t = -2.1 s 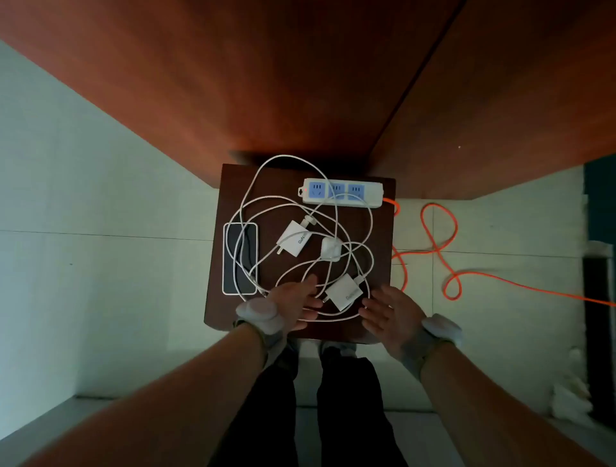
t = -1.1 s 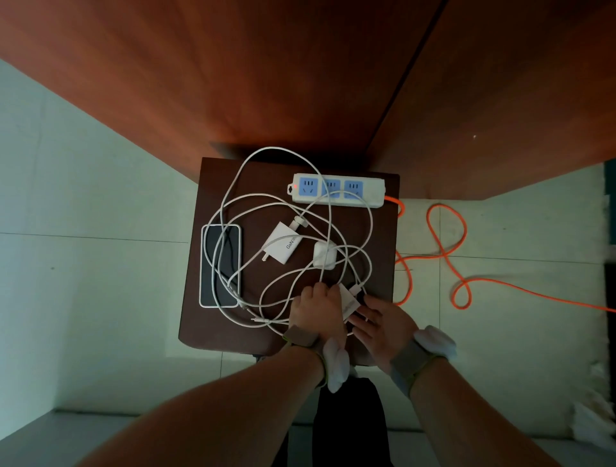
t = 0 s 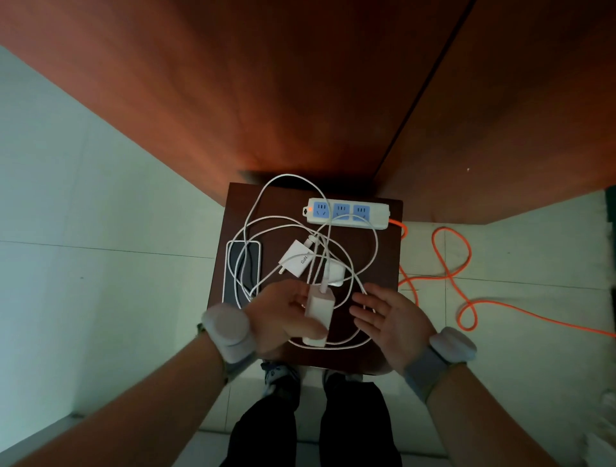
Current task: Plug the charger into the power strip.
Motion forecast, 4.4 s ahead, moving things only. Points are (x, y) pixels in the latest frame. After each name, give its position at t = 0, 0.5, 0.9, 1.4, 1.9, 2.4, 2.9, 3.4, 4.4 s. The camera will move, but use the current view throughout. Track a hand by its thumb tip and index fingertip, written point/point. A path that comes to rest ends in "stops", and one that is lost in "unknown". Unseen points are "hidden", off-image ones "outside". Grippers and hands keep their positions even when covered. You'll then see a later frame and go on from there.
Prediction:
plain white charger block: (319, 314) (260, 251) (267, 214) (286, 201) (277, 195) (272, 196) (277, 210) (294, 218) (317, 200)
thick white charging cable: (265, 188) (267, 182) (273, 176) (280, 174) (279, 174) (274, 173) (270, 174) (272, 180) (266, 189)
thin white charging cable: (358, 274) (358, 274) (358, 274) (358, 274) (351, 267) (352, 278) (348, 295) (341, 303) (356, 283)
left hand: (325, 340)/(326, 303) (260, 279)/(286, 244) (269, 232)/(284, 204) (289, 217)/(298, 193) (278, 209)/(288, 185) (272, 211)/(283, 187) (282, 226)/(290, 202) (300, 233)/(298, 206) (321, 218)/(311, 188)
right hand: (373, 290)/(360, 287) (384, 270)/(372, 268) (377, 254)/(373, 248) (342, 227)/(356, 205) (326, 222)/(334, 213) (328, 232)/(332, 219) (319, 245)/(317, 222) (313, 257)/(312, 227) (359, 224)/(359, 200)

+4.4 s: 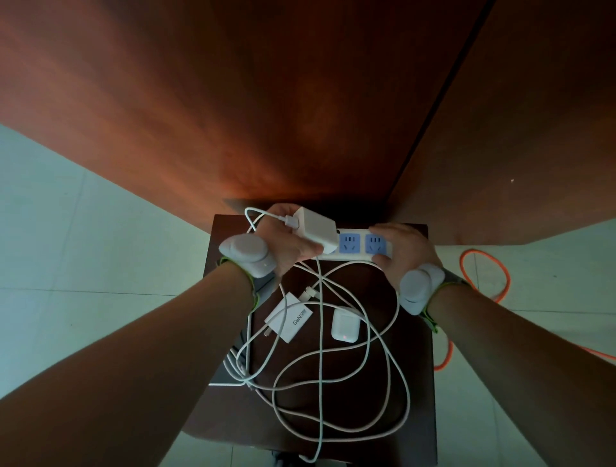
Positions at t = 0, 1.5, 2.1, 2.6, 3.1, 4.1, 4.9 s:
thick white charging cable: (255, 220) (263, 218) (260, 215) (252, 226) (252, 226) (291, 278) (278, 252)
left hand: (322, 254)/(308, 216) (322, 251)/(327, 214) (325, 243)/(325, 219) (333, 271)/(302, 246) (318, 270)/(308, 254) (299, 287)/(293, 284) (279, 257)/(283, 252)
right hand: (374, 256)/(371, 226) (376, 255)/(372, 225) (376, 254)/(371, 225) (376, 256)/(371, 228) (375, 257)/(371, 230) (313, 252)/(316, 216) (313, 253)/(317, 215)

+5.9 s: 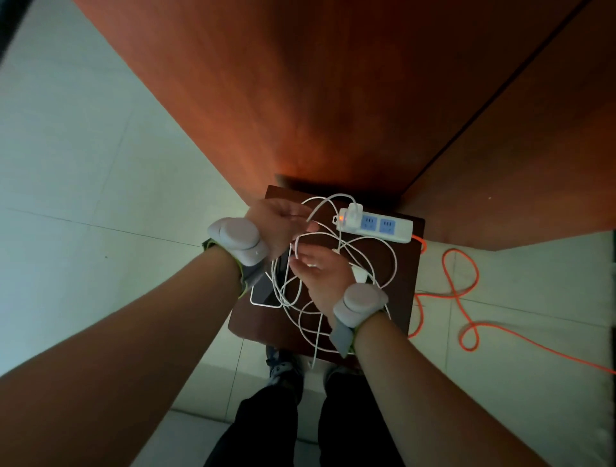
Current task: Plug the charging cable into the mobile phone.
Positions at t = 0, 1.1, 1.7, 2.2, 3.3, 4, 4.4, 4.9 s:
thick white charging cable: (301, 231) (277, 268) (318, 228) (431, 218) (378, 239) (471, 194) (582, 137) (428, 111)
left hand: (318, 224)/(315, 214) (275, 296)/(288, 302) (308, 240)/(328, 226) (315, 325)/(355, 293) (424, 215)/(424, 180) (280, 317)/(299, 312) (206, 272)/(213, 282) (290, 225)/(309, 245)
right hand: (293, 262)/(293, 249) (345, 254)/(339, 224) (263, 286)/(259, 301) (499, 216)/(462, 205) (314, 309)/(276, 325) unknown

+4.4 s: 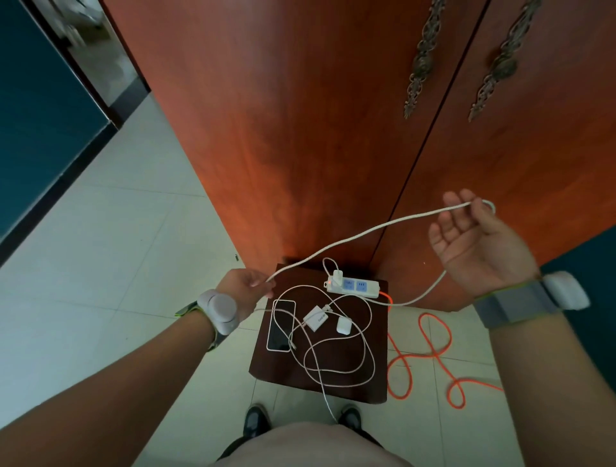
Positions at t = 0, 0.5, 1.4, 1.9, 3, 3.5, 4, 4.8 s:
thick white charging cable: (380, 226) (346, 221) (350, 258) (370, 253) (312, 235) (326, 227) (307, 219) (254, 268)
left hand: (274, 281)/(275, 287) (311, 249)/(316, 252) (344, 295)/(343, 277) (280, 295)/(280, 296) (315, 226)/(317, 223) (275, 287)/(280, 277) (264, 266)/(266, 271) (238, 238)/(240, 239)
right hand: (474, 194)/(464, 191) (397, 241)/(388, 233) (363, 241)/(353, 243) (437, 224)/(424, 225) (292, 262)/(292, 277) (357, 198)/(343, 204) (350, 215)/(341, 218) (316, 291)/(313, 289)

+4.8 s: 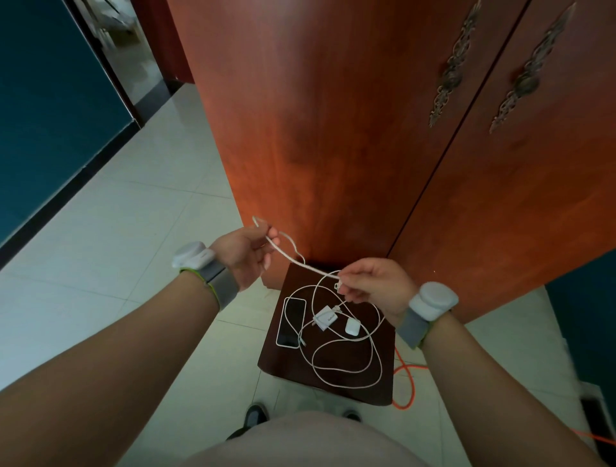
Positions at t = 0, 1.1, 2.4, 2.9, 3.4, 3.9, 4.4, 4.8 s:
thick white charging cable: (284, 254) (294, 261) (253, 318) (244, 314) (256, 335) (260, 337) stops
left hand: (270, 226)/(273, 227) (208, 261)/(210, 259) (259, 296)/(264, 297) (265, 325)/(264, 326) (276, 355)/(276, 359) (285, 355)/(285, 359) stops
right hand: (340, 279)/(338, 277) (404, 252)/(402, 246) (261, 305)/(261, 308) (268, 337)/(266, 337) (298, 323)/(293, 314) (298, 309)/(299, 294) stops

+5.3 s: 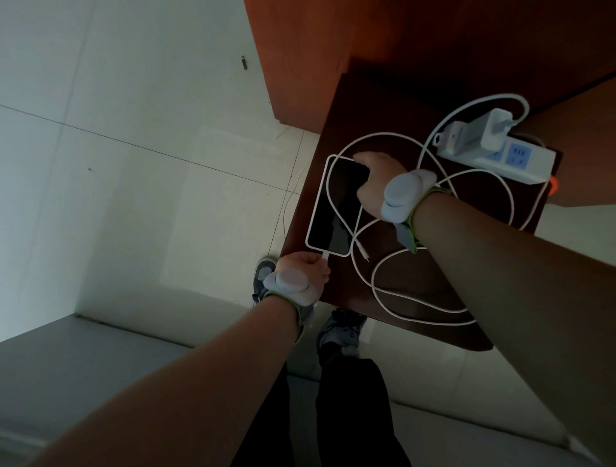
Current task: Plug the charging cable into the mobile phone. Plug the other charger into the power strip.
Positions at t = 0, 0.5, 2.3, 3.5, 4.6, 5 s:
thick white charging cable: (284, 220) (287, 214) (435, 147) (554, 111) outside (318, 60)
left hand: (322, 260)/(319, 261) (321, 258)/(316, 257) (432, 166)/(440, 172) (543, 83)/(511, 53) outside (263, 40)/(261, 48)
right hand: (360, 188)/(354, 152) (352, 193)/(351, 154) (578, 252)/(568, 241) (604, 80)/(604, 81) (438, 36)/(414, 12) (436, 71)/(414, 50)

